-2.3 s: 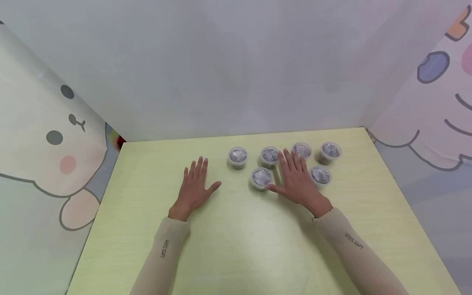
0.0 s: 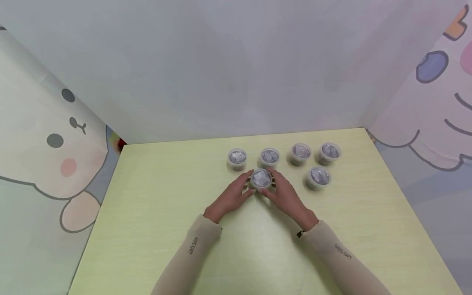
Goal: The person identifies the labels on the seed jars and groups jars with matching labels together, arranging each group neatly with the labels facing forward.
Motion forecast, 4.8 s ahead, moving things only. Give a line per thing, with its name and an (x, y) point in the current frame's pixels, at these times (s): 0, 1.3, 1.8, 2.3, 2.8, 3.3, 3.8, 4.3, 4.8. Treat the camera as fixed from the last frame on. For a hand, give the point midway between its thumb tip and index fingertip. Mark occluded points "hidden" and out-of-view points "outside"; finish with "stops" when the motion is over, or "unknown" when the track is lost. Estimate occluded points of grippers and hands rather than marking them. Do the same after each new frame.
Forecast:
clear seed jar with green label: (261, 179) (253, 182) (248, 182) (247, 182) stops
left hand: (255, 182) (251, 183) (246, 180) (245, 180) (243, 179) stops
right hand: (264, 180) (257, 182) (256, 181) (253, 180) stops

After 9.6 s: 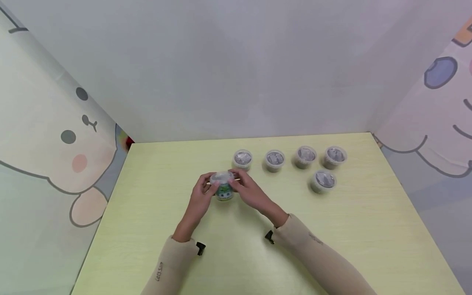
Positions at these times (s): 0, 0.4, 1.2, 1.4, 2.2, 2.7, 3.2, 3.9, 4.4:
clear seed jar with green label: (223, 185) (212, 186) (198, 184) (194, 181) (185, 173) (182, 170) stops
left hand: (216, 179) (205, 179) (189, 178) (185, 176) (175, 169) (174, 167) (174, 167) (174, 166) (170, 163)
right hand: (228, 176) (216, 177) (200, 176) (196, 173) (186, 166) (184, 165) (184, 165) (186, 164) (196, 160)

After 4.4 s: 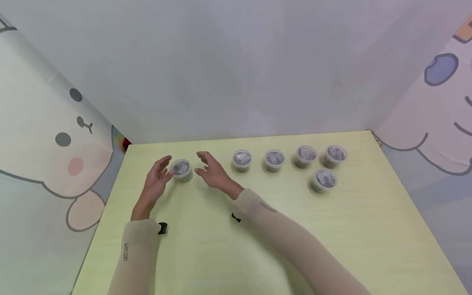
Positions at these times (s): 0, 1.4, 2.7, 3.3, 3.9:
left hand: (168, 165) (212, 163) (232, 160) (235, 162) (233, 167)
right hand: (194, 161) (239, 159) (248, 162) (245, 161) (245, 166)

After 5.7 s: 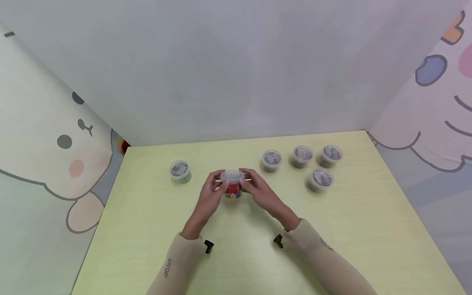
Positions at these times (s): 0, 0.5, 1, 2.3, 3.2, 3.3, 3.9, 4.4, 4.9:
clear seed jar with red label: (232, 184) (234, 184) (234, 186) (231, 187) (207, 196) (203, 197) (190, 202) (183, 201) (182, 200)
left hand: (226, 177) (226, 178) (227, 179) (225, 179) (198, 192) (195, 194) (181, 203) (174, 202) (173, 202)
right hand: (239, 176) (239, 177) (239, 175) (235, 178) (207, 188) (203, 190) (190, 199) (184, 199) (182, 198)

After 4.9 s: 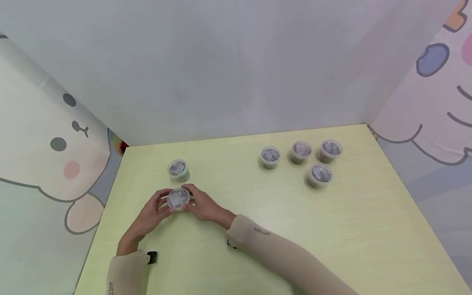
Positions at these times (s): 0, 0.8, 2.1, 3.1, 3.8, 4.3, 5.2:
clear lidded seed jar: (269, 157) (269, 157) (269, 157) (269, 157) (270, 157) (267, 161) (253, 177)
left hand: (170, 202) (178, 194) (240, 176) (259, 163) (267, 158) (263, 162) (249, 173)
right hand: (179, 197) (212, 184) (272, 168) (280, 161) (275, 156) (271, 159) (259, 172)

